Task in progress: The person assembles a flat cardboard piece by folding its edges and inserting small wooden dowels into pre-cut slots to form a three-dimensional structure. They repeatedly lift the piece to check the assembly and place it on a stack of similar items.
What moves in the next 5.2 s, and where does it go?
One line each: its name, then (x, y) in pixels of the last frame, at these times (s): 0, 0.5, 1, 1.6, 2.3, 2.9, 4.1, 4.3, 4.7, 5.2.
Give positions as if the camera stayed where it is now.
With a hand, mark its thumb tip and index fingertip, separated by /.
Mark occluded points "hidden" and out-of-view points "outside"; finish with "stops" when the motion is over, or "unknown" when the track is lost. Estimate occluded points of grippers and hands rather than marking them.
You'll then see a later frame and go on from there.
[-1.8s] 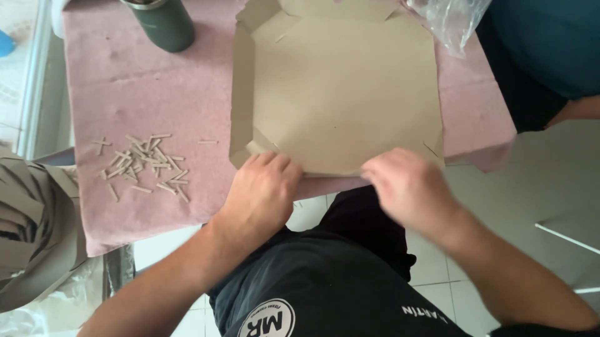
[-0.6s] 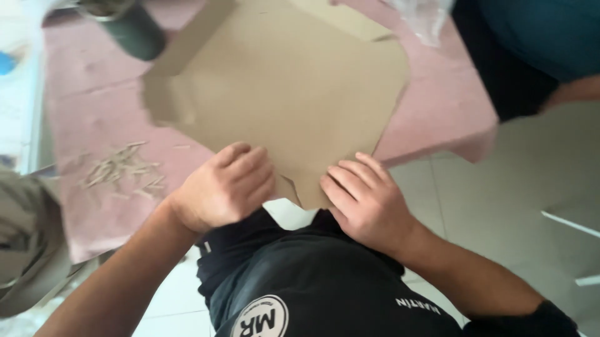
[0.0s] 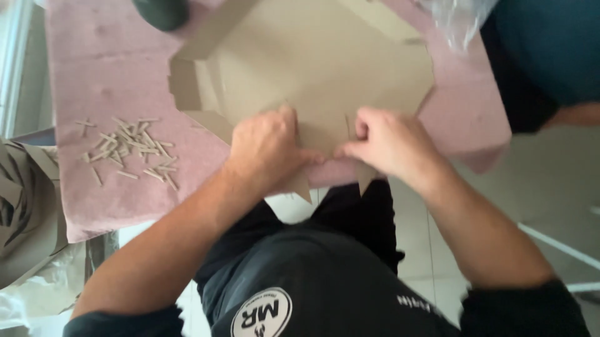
brown cardboard box tray: (302, 70) (296, 83) (319, 75) (351, 92) (341, 79) (354, 98) (351, 68) (345, 68) (348, 70) (343, 68)
left hand: (323, 162)/(285, 134) (304, 187)/(301, 189) (353, 191)/(335, 160) (283, 204)/(314, 176) (316, 158)/(274, 136) (378, 215)/(361, 203) (362, 166)/(352, 168) (347, 169)/(333, 154) (323, 191)/(330, 141) (335, 152)/(322, 155)
right hand: (342, 154)/(361, 142) (340, 193)/(356, 190) (388, 194)/(383, 147) (382, 174)/(365, 183) (390, 156)/(413, 137) (428, 197)/(416, 177) (383, 161)/(390, 163) (369, 168)/(385, 159) (368, 191)/(377, 135) (361, 203)/(361, 180)

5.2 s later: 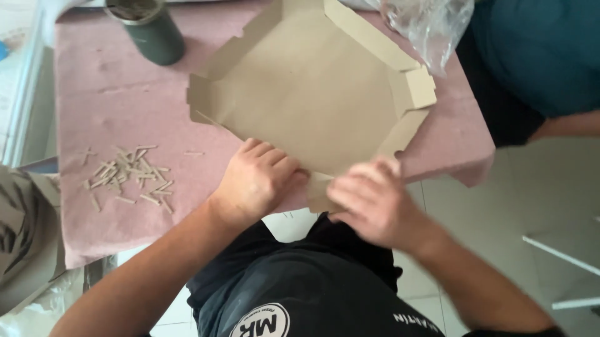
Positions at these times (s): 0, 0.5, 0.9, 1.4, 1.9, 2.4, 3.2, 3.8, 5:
brown cardboard box tray: (307, 92) (303, 92) (310, 88) (324, 86) (328, 86) (326, 94) (328, 88) (292, 90) (267, 96)
left hand: (304, 167)/(292, 171) (309, 177)/(295, 172) (323, 224)/(317, 172) (326, 173)/(327, 167) (324, 166)/(320, 163) (315, 172)/(314, 181) (309, 189)/(293, 165) (205, 139)/(216, 124) (272, 175)/(272, 167)
right hand: (328, 215)/(327, 193) (361, 162)/(367, 164) (366, 160)/(365, 170) (356, 167)/(362, 168) (349, 169)/(356, 171) (345, 166)/(354, 168) (329, 175)/(347, 172) (280, 192)/(278, 152) (328, 170)/(344, 177)

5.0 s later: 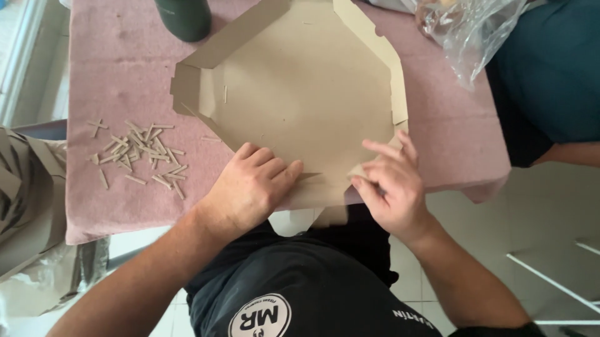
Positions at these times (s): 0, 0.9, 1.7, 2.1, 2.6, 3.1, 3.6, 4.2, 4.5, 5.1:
brown cardboard box tray: (300, 94) (316, 91) (315, 83) (311, 83) (310, 87) (315, 76) (327, 74) (327, 79) (330, 97) (344, 96)
small tan stick: hidden hidden hidden hidden (334, 174) (315, 175) (258, 164) (195, 152) stops
left hand: (296, 175)/(296, 167) (319, 167)/(313, 148) (318, 157)/(305, 181) (319, 169)/(309, 167) (358, 219)/(349, 213) (320, 204)/(331, 188) (333, 196)/(337, 192) (322, 212)/(326, 202) (194, 170)/(195, 172) (267, 150)/(265, 139)
right hand: (352, 176)/(367, 185) (353, 176)/(361, 175) (356, 153)/(363, 164) (348, 156)/(355, 169) (347, 147)/(357, 162) (371, 131)/(378, 147) (388, 139)/(397, 140) (385, 149)/(394, 146) (402, 159)/(401, 168) (327, 193)/(326, 193)

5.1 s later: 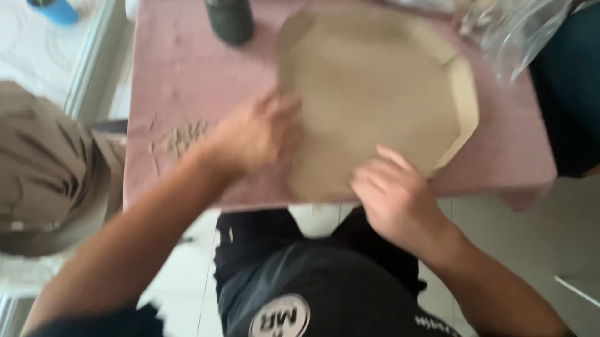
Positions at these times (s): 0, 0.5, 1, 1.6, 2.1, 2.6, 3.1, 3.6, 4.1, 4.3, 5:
brown cardboard box tray: (373, 98) (358, 103) (345, 94) (353, 87) (354, 86) (353, 80) (394, 95) (366, 97) (366, 101) (367, 94) (370, 91)
left hand: (299, 147)/(297, 138) (333, 167)/(320, 172) (326, 193)/(344, 173) (363, 172)/(359, 166) (358, 162)/(342, 176) (363, 181)/(349, 164) (291, 113)/(315, 94) (335, 159)/(332, 163) (347, 190)/(345, 149) (359, 164)/(353, 162) (350, 170)/(342, 177)
right hand: (354, 190)/(352, 190) (389, 175)/(392, 183) (390, 172)/(396, 171) (389, 169)/(396, 171) (404, 149)/(399, 166) (401, 146)/(397, 158) (359, 157)/(350, 164) (389, 179)/(390, 186) (382, 173)/(382, 170) (385, 173)/(389, 177) (378, 167)/(386, 162)

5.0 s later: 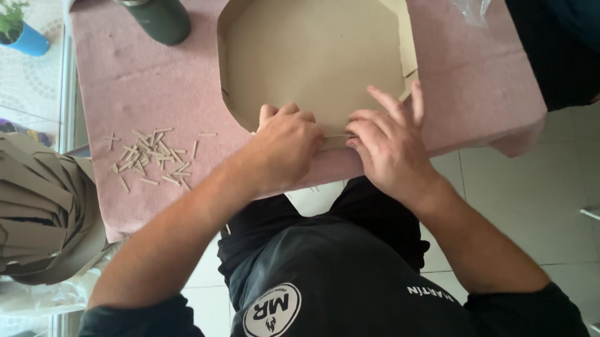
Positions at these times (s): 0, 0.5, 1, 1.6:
brown cardboard box tray: (317, 58) (311, 57) (312, 50) (294, 55)
left hand: (316, 147)/(311, 156) (312, 143)/(305, 149) (283, 154)/(265, 147) (295, 158)/(287, 168)
right hand: (342, 140)/(351, 132) (343, 119)/(351, 133) (360, 104)/(361, 112) (349, 101)/(352, 116)

